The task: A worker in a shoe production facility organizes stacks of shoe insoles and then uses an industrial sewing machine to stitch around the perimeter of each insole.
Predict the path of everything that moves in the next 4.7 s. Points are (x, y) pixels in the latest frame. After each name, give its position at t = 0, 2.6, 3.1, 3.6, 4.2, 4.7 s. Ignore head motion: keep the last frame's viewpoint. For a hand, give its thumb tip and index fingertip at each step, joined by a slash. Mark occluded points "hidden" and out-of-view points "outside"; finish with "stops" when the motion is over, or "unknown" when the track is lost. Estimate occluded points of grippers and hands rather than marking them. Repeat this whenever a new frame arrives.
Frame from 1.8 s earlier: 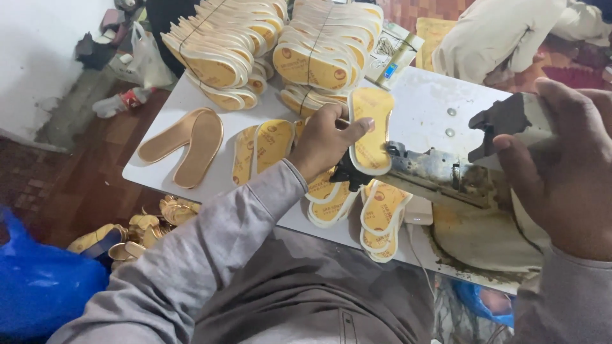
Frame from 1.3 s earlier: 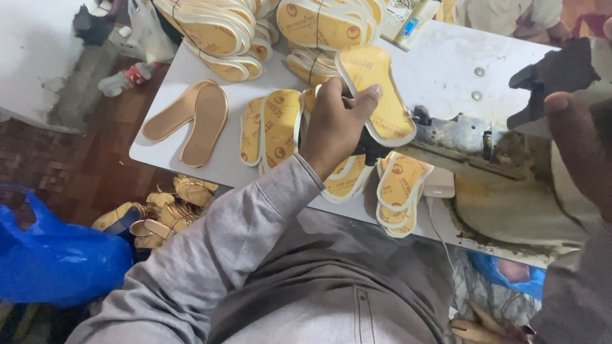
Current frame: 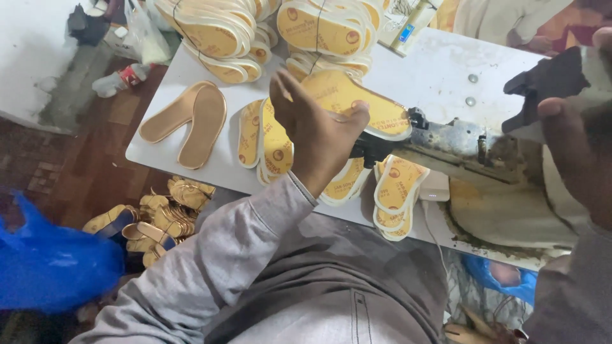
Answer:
yellow insole with tan-gold face: (352, 105) (364, 118) (378, 160) (338, 81) (218, 128) (218, 128)
yellow insole with tan-gold face: (275, 141) (275, 141) (275, 141) (275, 141) (269, 131) (333, 177)
left hand: (362, 108)/(280, 74) (393, 109)/(388, 91) (391, 140)/(349, 142) (329, 79)/(331, 76) (306, 141)/(259, 100) (345, 205)/(293, 122)

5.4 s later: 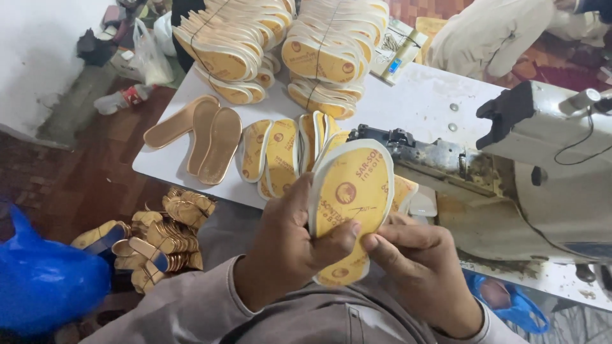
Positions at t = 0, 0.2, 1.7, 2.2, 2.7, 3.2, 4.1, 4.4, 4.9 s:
yellow insole with tan-gold face: (350, 210) (372, 200) (385, 134) (348, 122) (351, 123) (368, 140) (377, 153) (370, 129) (342, 127)
left hand: (353, 225)/(342, 176) (367, 238)/(346, 161) (384, 126)/(354, 117) (355, 126)/(328, 149) (356, 129)/(302, 115) (389, 132)/(386, 130) (381, 150)/(366, 121) (368, 116)/(355, 120) (356, 124)/(352, 120)
right hand: (367, 241)/(354, 236) (385, 222)/(385, 232) (511, 118)/(554, 71) (518, 125)/(554, 71) unknown

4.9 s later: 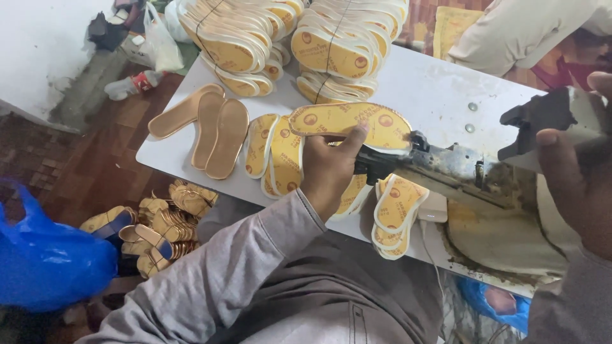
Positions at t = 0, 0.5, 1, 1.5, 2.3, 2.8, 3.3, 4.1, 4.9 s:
yellow insole with tan-gold face: (350, 126) (363, 127) (381, 146) (396, 153) (374, 142) (331, 169) (324, 180) (298, 192) (202, 96)
left hand: (365, 123)/(362, 118) (388, 121)/(381, 90) (405, 139)/(363, 131) (392, 142)/(366, 109) (365, 144)/(363, 121) (374, 213)/(353, 196) (337, 186)/(335, 165) (334, 211)/(323, 184) (226, 119)/(195, 96)
right hand: (546, 131)/(586, 80) (543, 128)/(591, 78) (539, 124)/(592, 79) (549, 124)/(595, 76) (412, 219)/(387, 211) (395, 236)/(402, 247) (397, 224)/(373, 210) (376, 218)/(365, 224) (354, 237)/(342, 234)

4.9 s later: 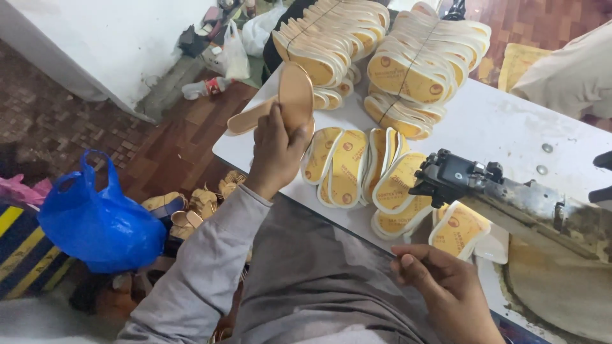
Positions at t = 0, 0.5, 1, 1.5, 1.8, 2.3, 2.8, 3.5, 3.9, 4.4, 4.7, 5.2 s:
yellow insole with tan-gold face: (296, 103) (299, 120) (304, 140) stops
yellow insole with white border: (346, 167) (346, 167) (346, 167) (361, 162) (376, 179) (394, 172) stops
yellow insole with tan-gold face: hidden hidden hidden (361, 176) (361, 176) (361, 176) (354, 156) (453, 249) (486, 228) (522, 191) (522, 180) (504, 145)
left hand: (302, 127)/(277, 103) (293, 137)/(297, 125) (334, 157)/(318, 142) (344, 153)/(328, 122) (369, 179)/(373, 160) (337, 145)/(359, 118) (347, 160)/(312, 116) (438, 233)/(440, 219) (449, 239)/(438, 196) (464, 172)/(446, 164) (465, 170)/(442, 154) (461, 133)/(441, 138)
right hand: (407, 258)/(393, 253) (402, 265)/(389, 260) (379, 283)/(372, 281) (412, 240)/(386, 238) (416, 220)/(392, 226) (397, 260)/(384, 254) (386, 257)/(382, 260) (455, 264)/(417, 245) (461, 239)/(450, 240) outside outside outside

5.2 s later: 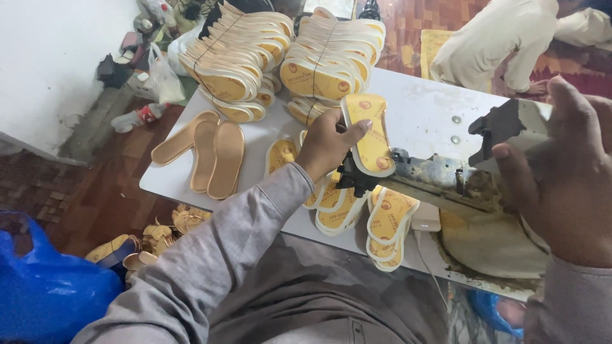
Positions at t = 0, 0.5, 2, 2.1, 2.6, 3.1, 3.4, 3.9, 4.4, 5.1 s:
yellow insole with tan-gold face: (368, 135) (332, 142) (370, 173) (369, 163) (321, 150) (325, 149) (338, 146) (362, 150) (366, 152) (360, 166)
left hand: (368, 123)/(356, 130) (345, 147)/(331, 166) (383, 190)/(344, 165) (371, 162)/(365, 145) (350, 145)/(348, 145) (345, 148)/(347, 139) (356, 164)/(331, 194) (380, 142)/(381, 133) (383, 154)/(382, 148) (385, 154)/(381, 145)

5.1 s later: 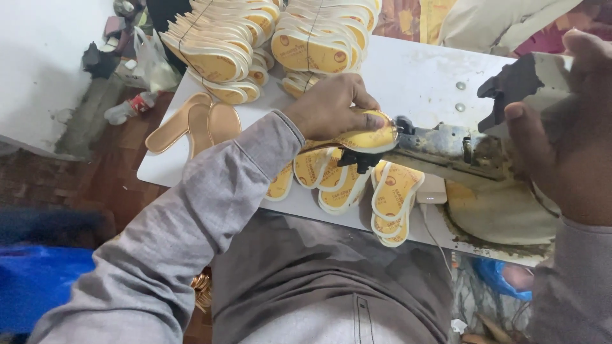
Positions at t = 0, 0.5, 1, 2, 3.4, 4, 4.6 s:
yellow insole with tan-gold face: (359, 136) (349, 151) (344, 183) (349, 151) (356, 166) (349, 111) (382, 199)
left hand: (385, 125)/(381, 116) (353, 141)/(347, 129) (357, 181)/(349, 159) (366, 142)/(364, 120) (381, 132)/(349, 137) (347, 85)/(352, 86) (402, 189)/(396, 160)
right hand: (515, 102)/(568, 38) (438, 173)/(448, 166) (390, 174)/(390, 175) (499, 146)/(500, 153) (545, 103)/(553, 54) (550, 107)/(576, 64) (440, 206)/(399, 219)

